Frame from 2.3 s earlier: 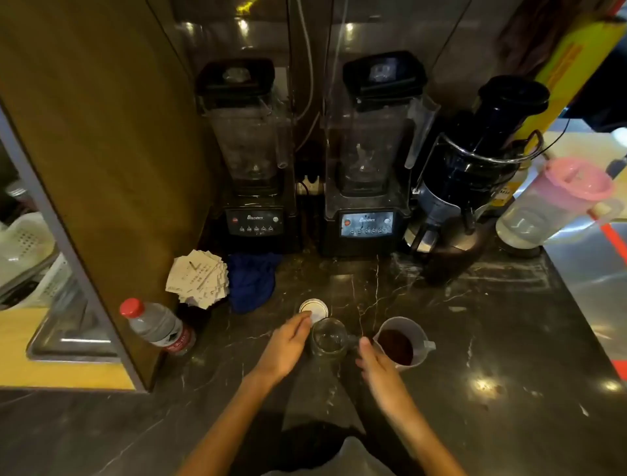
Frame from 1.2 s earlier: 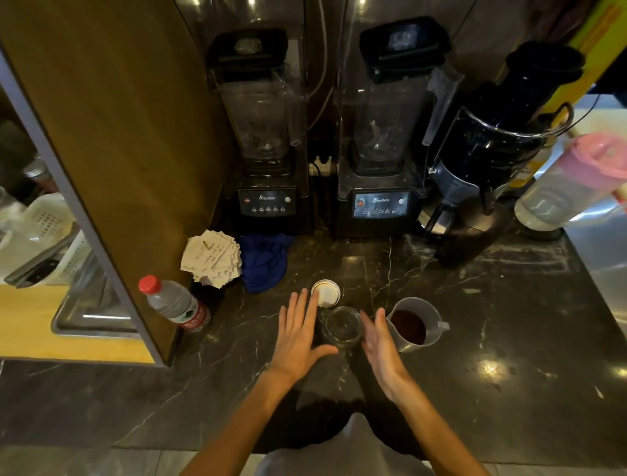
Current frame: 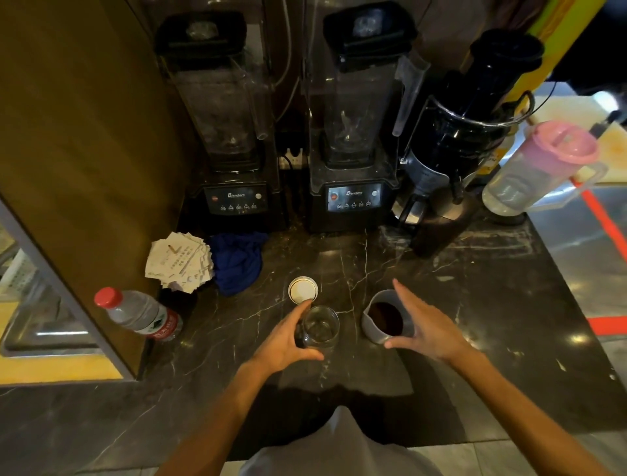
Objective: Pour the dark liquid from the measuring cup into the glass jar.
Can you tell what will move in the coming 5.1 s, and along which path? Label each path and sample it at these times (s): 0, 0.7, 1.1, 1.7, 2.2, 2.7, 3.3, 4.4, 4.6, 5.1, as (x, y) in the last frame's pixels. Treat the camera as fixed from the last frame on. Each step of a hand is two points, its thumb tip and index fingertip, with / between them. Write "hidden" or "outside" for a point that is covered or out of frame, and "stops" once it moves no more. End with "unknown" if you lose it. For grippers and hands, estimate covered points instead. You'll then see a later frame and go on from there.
glass jar: (318, 328) (335, 321) (413, 267) (470, 244) (503, 216) (505, 207) (505, 202) (520, 196) (515, 196) (526, 185)
clear plastic measuring cup: (388, 317) (390, 316) (476, 255) (539, 211) (532, 159) (520, 148) (515, 141) (538, 128) (534, 129) (548, 119)
left hand: (325, 358)/(312, 303) (348, 351)/(330, 305) (412, 299)/(395, 239) (466, 274)/(439, 209) (508, 240)/(469, 180) (512, 223)/(464, 163) (519, 215)/(472, 156) (538, 210)/(493, 151) (537, 208)/(489, 150) (547, 201)/(498, 136)
right hand: (383, 345)/(397, 278) (385, 334)/(393, 296) (478, 277)/(467, 211) (537, 240)/(504, 178) (542, 189)/(486, 151) (541, 173)/(493, 146) (538, 161)/(485, 131) (564, 147)/(508, 120) (558, 149)/(509, 122) (566, 142)/(519, 112)

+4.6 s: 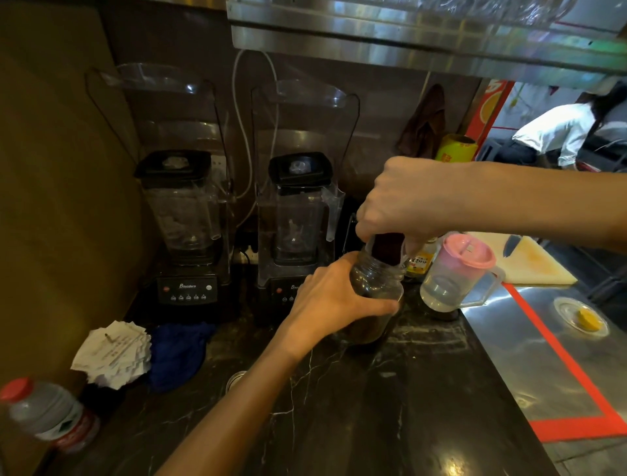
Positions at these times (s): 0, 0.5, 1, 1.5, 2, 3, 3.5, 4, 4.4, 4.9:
glass jar: (373, 293) (378, 286) (380, 285) (378, 285) (375, 281) (375, 266) (376, 262) (373, 260) (374, 263) (379, 264)
clear plastic measuring cup: (389, 245) (396, 239) (399, 235) (394, 238) (389, 230) (391, 219) (390, 215) (386, 213) (390, 214) (396, 218)
left hand: (399, 303)/(372, 258) (405, 298)/(375, 248) (408, 296)/(377, 246) (404, 294)/(375, 244) (402, 287)/(368, 239) (402, 272)/(374, 235) (401, 268)/(373, 229) (399, 267)/(371, 230) (401, 270)/(372, 232) (405, 272)/(376, 233)
right hand: (405, 260)/(373, 240) (409, 256)/(378, 233) (414, 257)/(382, 239) (411, 256)/(374, 241) (401, 252)/(367, 232) (403, 239)/(373, 222) (408, 222)/(381, 204) (396, 224)/(377, 204) (410, 230)/(377, 210) (413, 230)/(381, 212)

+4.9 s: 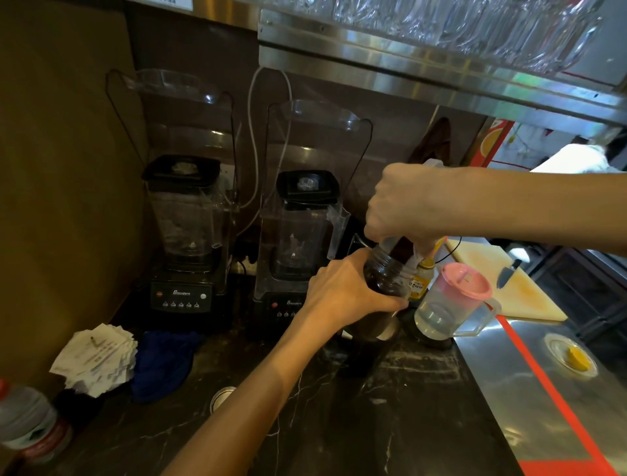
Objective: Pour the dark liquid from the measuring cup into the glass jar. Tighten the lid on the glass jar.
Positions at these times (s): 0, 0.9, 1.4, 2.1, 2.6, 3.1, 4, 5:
glass jar: (383, 289) (381, 289) (374, 291) (360, 301) (324, 313) (260, 378) (245, 439) (247, 439)
clear plastic measuring cup: (404, 244) (402, 244) (396, 243) (420, 249) (408, 284) (341, 391) (320, 441) (328, 445)
left hand: (409, 299)/(381, 257) (406, 298)/(378, 258) (400, 301)/(375, 261) (380, 317)/(373, 269) (337, 329)/(342, 278) (271, 415)/(270, 352) (246, 474)/(255, 412) (202, 411)/(202, 404)
right hand: (421, 258)/(389, 237) (423, 254)/(389, 236) (416, 261)/(379, 238) (424, 274)/(375, 239) (418, 279)/(381, 239) (344, 420)/(338, 351) (318, 470)/(320, 401) (249, 386)/(246, 381)

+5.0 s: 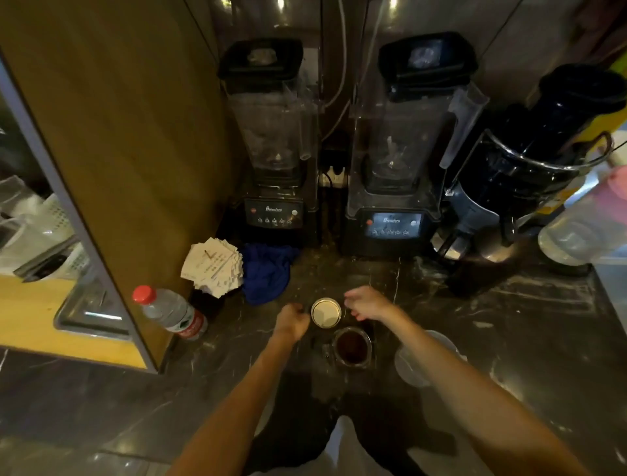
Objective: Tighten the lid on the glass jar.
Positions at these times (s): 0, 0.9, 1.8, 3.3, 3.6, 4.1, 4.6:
glass jar: (351, 347) (351, 347) (346, 350) (340, 354) (338, 354) stops
gold metal jar lid: (326, 312) (363, 314) (368, 345) (352, 356) (351, 358) (350, 356) (345, 353)
left hand: (305, 318)/(304, 311) (377, 340)/(357, 313) (357, 381)/(350, 328) (342, 376)/(351, 331) stops
right hand: (346, 302)/(343, 296) (381, 324)/(374, 296) (357, 358)/(355, 319) (362, 370)/(327, 352) (361, 369)/(329, 355) (359, 371)/(328, 348) (334, 357)/(338, 334)

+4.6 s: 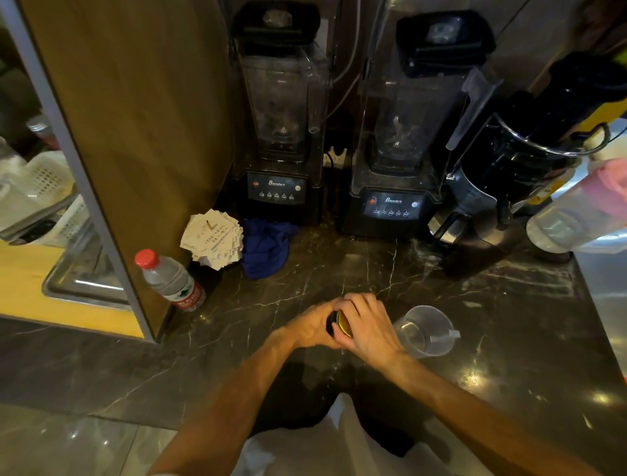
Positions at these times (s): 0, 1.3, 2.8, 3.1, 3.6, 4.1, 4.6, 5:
gold metal jar lid: (347, 323) (349, 330) (350, 328) (348, 334) (343, 340) (339, 331) (339, 304) (338, 306)
left hand: (343, 346)/(348, 306) (341, 355)/(357, 316) (342, 353)/(353, 312) (345, 352)/(351, 318) (339, 346)/(350, 317) (335, 310)/(340, 307) (350, 347)/(320, 305) (327, 339)/(312, 303)
right hand: (335, 327)/(338, 307) (337, 339)/(336, 316) (337, 346)/(335, 302) (336, 325)/(337, 316) (331, 337)/(329, 323) (330, 317)/(329, 313) (330, 328)/(357, 296) (329, 325)/(358, 289)

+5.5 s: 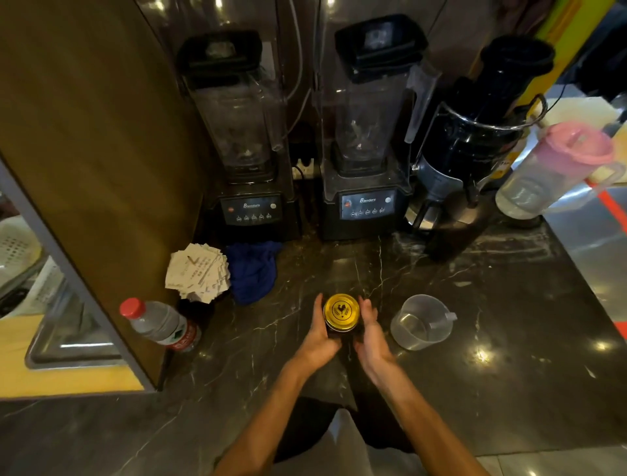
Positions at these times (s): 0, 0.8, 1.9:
glass jar: (341, 322) (341, 291) (349, 292)
clear plastic measuring cup: (422, 322) (422, 322) (412, 279)
gold metal jar lid: (341, 311) (339, 279) (342, 277)
left hand: (345, 345)/(324, 299) (314, 276)/(312, 270) (403, 264)/(403, 271)
right hand: (363, 301)/(361, 300) (362, 271)/(358, 269) (450, 254)/(424, 263)

